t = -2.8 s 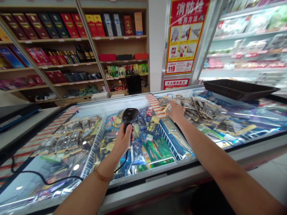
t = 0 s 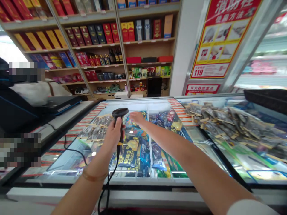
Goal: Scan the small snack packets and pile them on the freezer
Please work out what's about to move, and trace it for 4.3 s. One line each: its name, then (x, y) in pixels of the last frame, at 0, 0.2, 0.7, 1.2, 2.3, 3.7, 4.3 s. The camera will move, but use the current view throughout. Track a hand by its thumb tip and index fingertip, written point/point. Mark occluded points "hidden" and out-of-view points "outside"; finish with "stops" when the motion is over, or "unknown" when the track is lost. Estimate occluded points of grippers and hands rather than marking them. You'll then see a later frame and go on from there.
black handheld barcode scanner: (120, 119) (138, 118) (154, 124) (157, 124) (161, 127) (103, 127) (132, 119)
small clear snack packet with tan edges: hidden hidden (190, 109) hidden (165, 113) (115, 125) hidden
left hand: (122, 116)/(122, 123) (139, 115)/(139, 123) (158, 125)/(154, 131) (160, 128)/(157, 133) (165, 131)/(160, 136) (105, 126)/(106, 132) (133, 117)/(134, 124)
right hand: (130, 116)/(129, 115) (151, 113)/(148, 111) (188, 107)/(194, 105) unknown

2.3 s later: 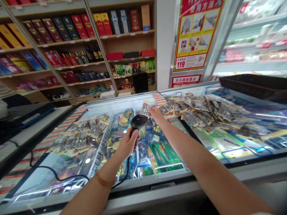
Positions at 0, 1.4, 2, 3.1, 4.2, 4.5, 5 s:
black handheld barcode scanner: (138, 125) (67, 137) (102, 122) (137, 123) (145, 123) (131, 121) (70, 132)
small clear snack packet with tan edges: (146, 110) (93, 130) hidden hidden hidden hidden hidden
small clear snack packet with tan edges: hidden hidden hidden (154, 107) (150, 108) (150, 109) (97, 121)
left hand: (140, 130)/(138, 135) (67, 136)/(73, 142) (102, 121)/(107, 127) (139, 124)/(138, 130) (146, 129)/(145, 133) (133, 120)/(133, 127) (68, 131)/(78, 137)
right hand: (146, 107)/(148, 111) (96, 133)/(96, 127) (130, 116)/(130, 111) (156, 104)/(156, 103) (150, 106)/(150, 106) (149, 108)/(151, 108) (88, 115)/(91, 118)

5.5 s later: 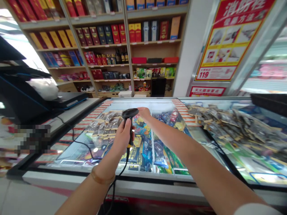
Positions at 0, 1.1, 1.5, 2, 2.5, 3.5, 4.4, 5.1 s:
black handheld barcode scanner: (130, 119) (164, 121) (164, 122) (167, 122) (166, 122) (171, 124) (163, 121) (83, 124)
small clear snack packet with tan edges: hidden hidden hidden (175, 113) (177, 108) (175, 109) (176, 111) (106, 116)
left hand: (131, 118)/(131, 125) (168, 123)/(164, 129) (168, 124)/(164, 130) (170, 126)/(165, 131) (169, 126)/(165, 132) (175, 129)/(169, 134) (167, 123)/(162, 128) (84, 121)/(90, 129)
right hand: (136, 112)/(134, 110) (182, 116)/(182, 114) (182, 114)/(187, 111) (176, 119)/(179, 112) (179, 107)/(178, 109) (177, 108)/(177, 107) (176, 109)/(176, 108) (108, 112)/(111, 112)

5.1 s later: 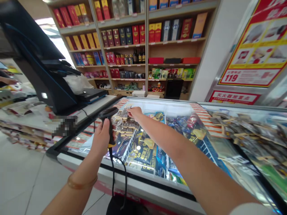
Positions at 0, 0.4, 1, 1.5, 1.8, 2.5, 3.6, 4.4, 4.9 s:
black handheld barcode scanner: (108, 119) (114, 120) (183, 122) (183, 123) (185, 125) (186, 125) (196, 130) (176, 116) (106, 117)
small clear snack packet with tan edges: hidden hidden hidden hidden hidden (192, 123) (197, 115) (186, 117) (124, 114)
left hand: (110, 117)/(113, 124) (116, 119)/(118, 126) (188, 122)/(182, 129) (186, 125)/(181, 131) (188, 127)/(183, 132) (192, 128)/(185, 133) (201, 137)/(192, 142) (181, 117)/(175, 123) (106, 115)/(109, 122)

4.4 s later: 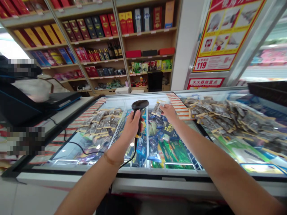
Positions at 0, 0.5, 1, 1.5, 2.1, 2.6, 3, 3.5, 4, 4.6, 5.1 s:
black handheld barcode scanner: (139, 110) (63, 125) (77, 125) (144, 115) (154, 116) (152, 116) (153, 116) (155, 117) (158, 118) (162, 121) (152, 117)
small clear snack packet with tan edges: (158, 108) (96, 116) hidden hidden hidden hidden hidden hidden hidden hidden hidden
left hand: (142, 110)/(141, 117) (60, 123)/(70, 129) (74, 124)/(84, 131) (146, 115)/(146, 123) (157, 117)/(154, 124) (155, 118)/(153, 124) (156, 118)/(153, 124) (158, 119)/(154, 125) (160, 122)/(157, 127) (164, 126)/(160, 131) (155, 116)/(153, 123)
right hand: (159, 105)/(161, 108) (99, 112)/(101, 114) (111, 109)/(110, 109) (170, 110)/(169, 107) (172, 114)/(173, 111) (173, 113)/(173, 111) (170, 116)/(170, 113) (175, 107)/(173, 104) (170, 107)/(169, 108) (171, 106)/(170, 108) (168, 107)/(169, 110)

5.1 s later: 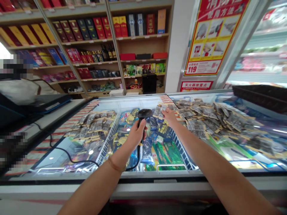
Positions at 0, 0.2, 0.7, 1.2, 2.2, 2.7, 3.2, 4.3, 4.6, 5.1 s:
black handheld barcode scanner: (144, 118) (119, 113) (55, 132) (108, 121) (142, 118) (142, 118) (144, 120) (106, 116) (76, 117) (105, 115)
small clear snack packet with tan edges: (160, 112) (139, 110) (94, 122) hidden hidden hidden hidden hidden hidden hidden
small clear snack packet with tan edges: hidden hidden hidden hidden (166, 113) (150, 108) (152, 107) (110, 112) (98, 113) hidden
left hand: (146, 118)/(144, 125) (121, 112)/(122, 120) (54, 128)/(66, 134) (109, 120)/(113, 126) (144, 119)/(144, 126) (142, 120)/(142, 126) (146, 121)/(143, 128) (107, 113)/(110, 122) (75, 115)/(84, 121) (104, 111)/(110, 118)
right hand: (161, 109)/(162, 112) (139, 111)/(142, 112) (95, 120)/(97, 118) (131, 116)/(129, 112) (168, 120)/(166, 115) (150, 107)/(149, 108) (152, 103)/(152, 107) unknown

